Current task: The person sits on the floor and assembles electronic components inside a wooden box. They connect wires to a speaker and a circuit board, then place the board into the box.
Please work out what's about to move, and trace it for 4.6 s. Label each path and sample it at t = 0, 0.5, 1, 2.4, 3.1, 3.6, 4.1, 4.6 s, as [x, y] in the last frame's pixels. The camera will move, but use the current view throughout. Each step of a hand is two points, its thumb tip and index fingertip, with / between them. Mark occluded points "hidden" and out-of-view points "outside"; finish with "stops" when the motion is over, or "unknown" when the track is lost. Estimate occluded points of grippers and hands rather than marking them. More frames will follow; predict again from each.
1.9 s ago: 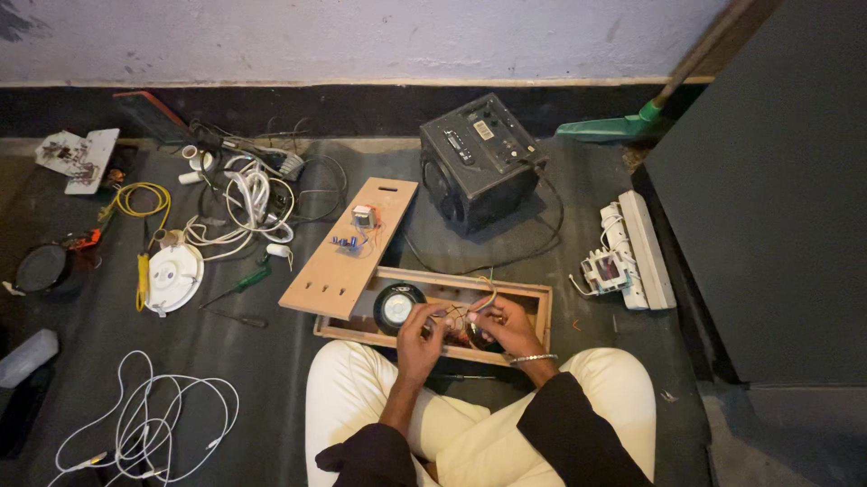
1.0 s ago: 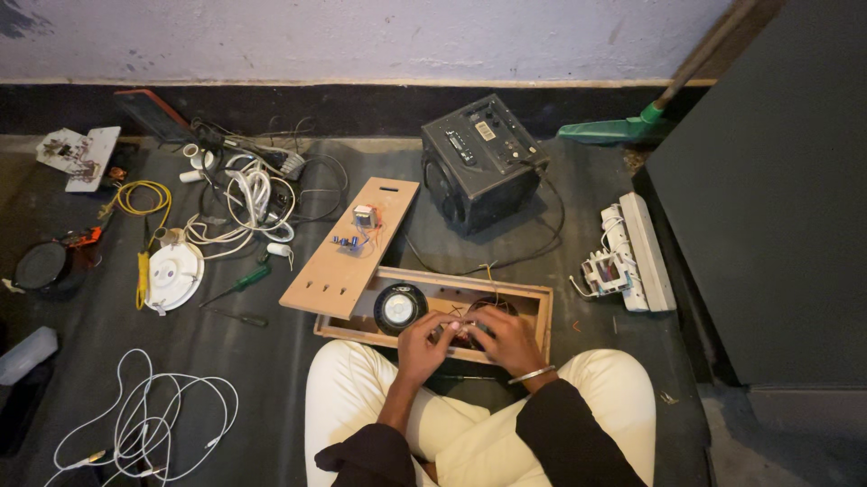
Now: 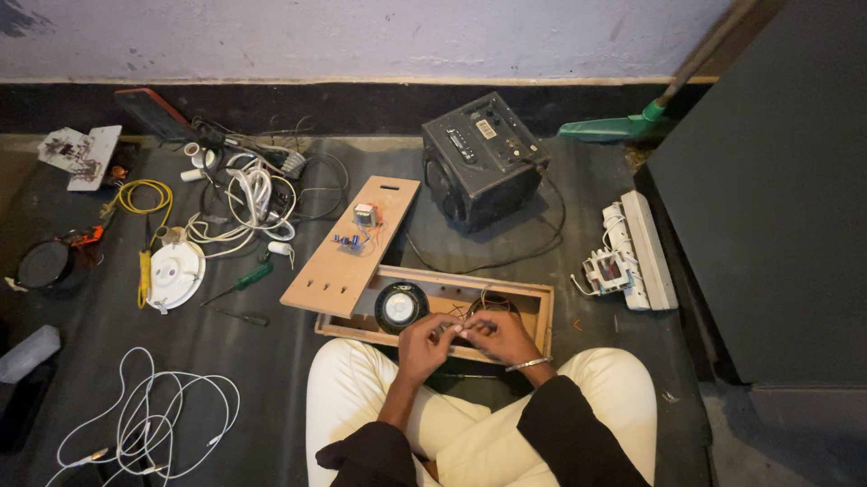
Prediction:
left hand: [457, 328]/[457, 320] [455, 324]/[455, 321] [452, 320]/[448, 301] [458, 317]/[453, 309] stops
right hand: [465, 334]/[464, 328] [469, 329]/[468, 325] [477, 316]/[476, 311] [477, 320]/[474, 316] [468, 324]/[469, 322] stops

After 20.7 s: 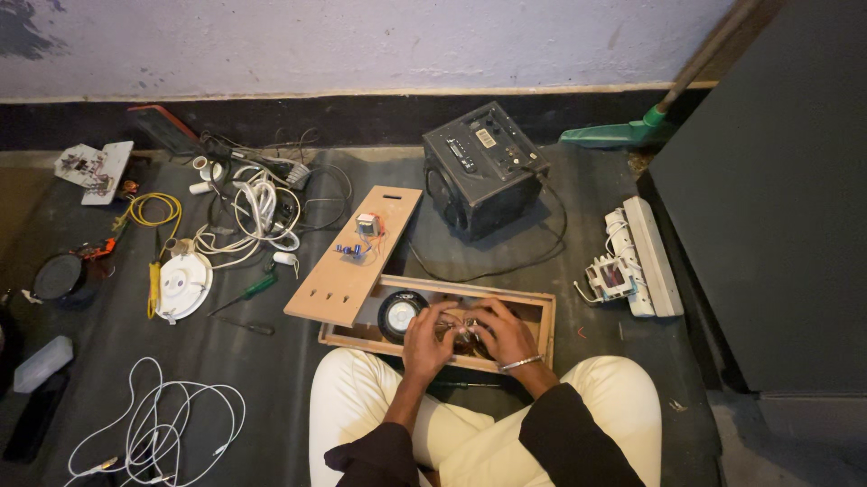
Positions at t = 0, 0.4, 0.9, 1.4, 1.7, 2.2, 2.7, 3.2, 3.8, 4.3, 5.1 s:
left hand: [458, 328]/[454, 304] [459, 330]/[456, 303] [464, 332]/[457, 301] [462, 332]/[455, 301] [464, 332]/[457, 303] [463, 333]/[456, 303] [466, 332]/[457, 304] [465, 333]/[460, 306] [467, 333]/[464, 322] stops
right hand: [473, 329]/[469, 315] [473, 327]/[472, 319] [476, 324]/[473, 322] [477, 326]/[476, 320] [477, 325]/[476, 321] [477, 325]/[475, 319] [473, 329]/[473, 304] [475, 330]/[474, 302] [477, 324]/[482, 303] [475, 325]/[482, 302] [472, 330]/[474, 324]

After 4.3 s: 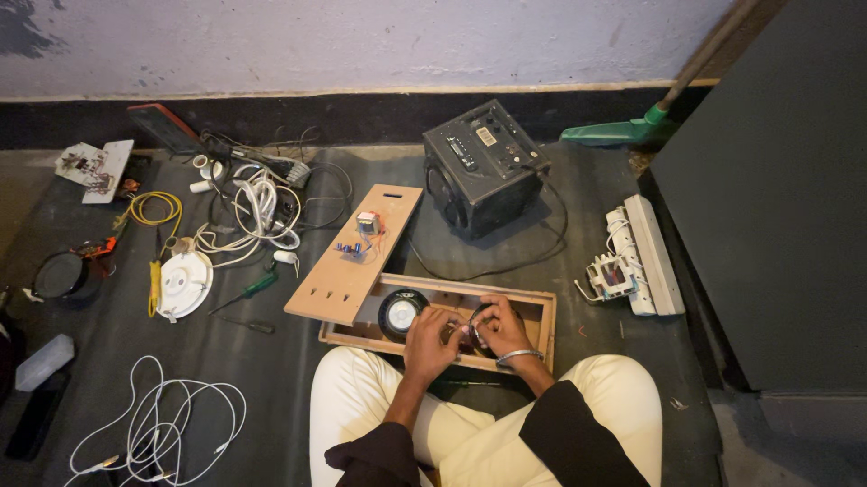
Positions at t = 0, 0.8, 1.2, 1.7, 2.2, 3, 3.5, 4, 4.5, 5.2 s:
thin speaker wires: [467, 327] [464, 327] [465, 328] [465, 327] [464, 328] [466, 328] [464, 326] [464, 328] [458, 327] [439, 319]
left hand: [465, 330]/[461, 322] [462, 329]/[459, 321] [463, 328]/[458, 318] [460, 330]/[458, 323] [458, 328]/[457, 320] [463, 330]/[461, 323] [457, 327]/[456, 320] [463, 330]/[460, 323] [453, 326]/[452, 323] [420, 304]/[415, 300]
right hand: [476, 325]/[483, 301] [472, 329]/[474, 323] [474, 325]/[476, 321] [475, 321]/[476, 321] [469, 329]/[468, 322] [473, 324]/[476, 325] [480, 325]/[473, 308] [473, 326]/[474, 324] [501, 301]/[504, 286] [554, 278]/[545, 279]

